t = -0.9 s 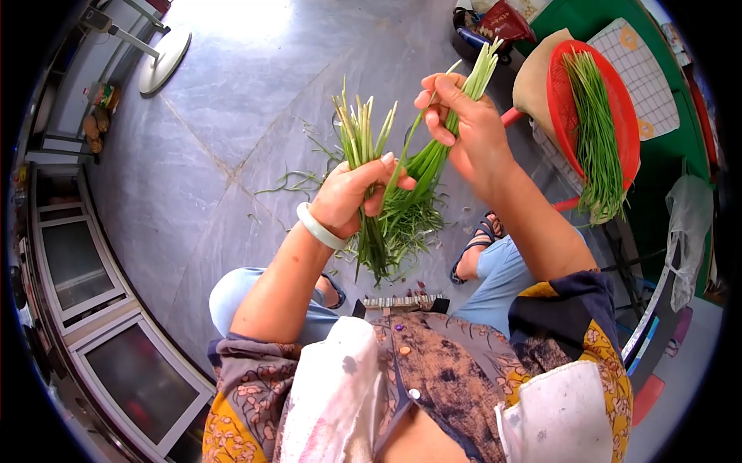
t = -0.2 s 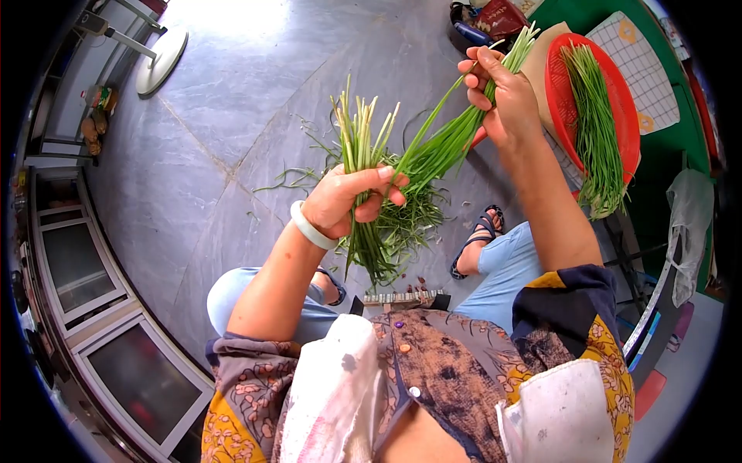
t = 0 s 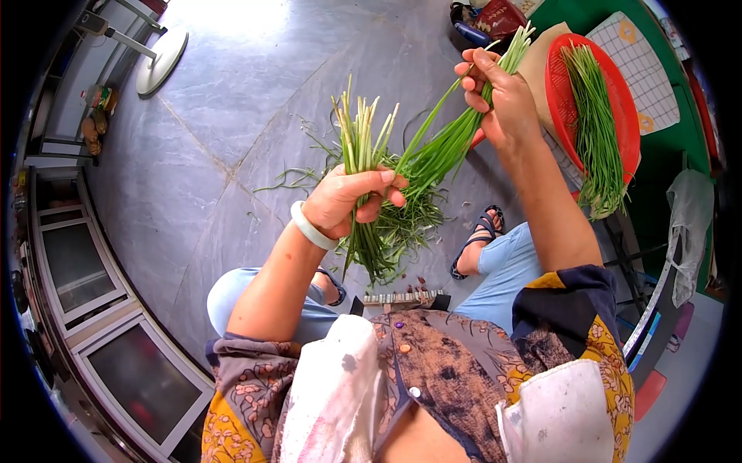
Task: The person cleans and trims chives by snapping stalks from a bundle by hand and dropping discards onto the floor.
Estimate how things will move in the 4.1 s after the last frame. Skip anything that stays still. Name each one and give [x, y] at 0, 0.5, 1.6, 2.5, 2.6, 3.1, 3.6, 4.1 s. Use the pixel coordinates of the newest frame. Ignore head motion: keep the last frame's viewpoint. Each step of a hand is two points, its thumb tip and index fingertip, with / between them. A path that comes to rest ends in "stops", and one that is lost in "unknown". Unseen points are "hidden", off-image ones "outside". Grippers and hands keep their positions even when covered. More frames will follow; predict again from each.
bunch of untrimmed chives: [363, 188] [362, 185] [355, 182] [350, 182] [347, 183] [339, 180] [360, 183] [327, 167]
bunch of cleaned green chives: [468, 119] [468, 121] [507, 95] [449, 131] [444, 140] [446, 133] [430, 143] [467, 118]
single chive stalk: [431, 117] [431, 114] [466, 86] hidden hidden hidden hidden hidden
single chive stalk: hidden hidden hidden hidden hidden hidden [381, 140] [423, 117]
left hand: [387, 174]/[399, 183] [387, 167]/[401, 174] [382, 167]/[386, 173] [362, 167]/[394, 155] [357, 166]/[389, 154] [347, 155]/[376, 134] [379, 163]/[410, 166] [353, 153]/[356, 151]
right hand: [480, 52]/[469, 57] [475, 55]/[465, 60] [539, 30]/[523, 29] [414, 122]/[402, 129] [405, 139]/[394, 137] [409, 133]/[416, 138] [393, 127]/[396, 141] [443, 82]/[437, 96]

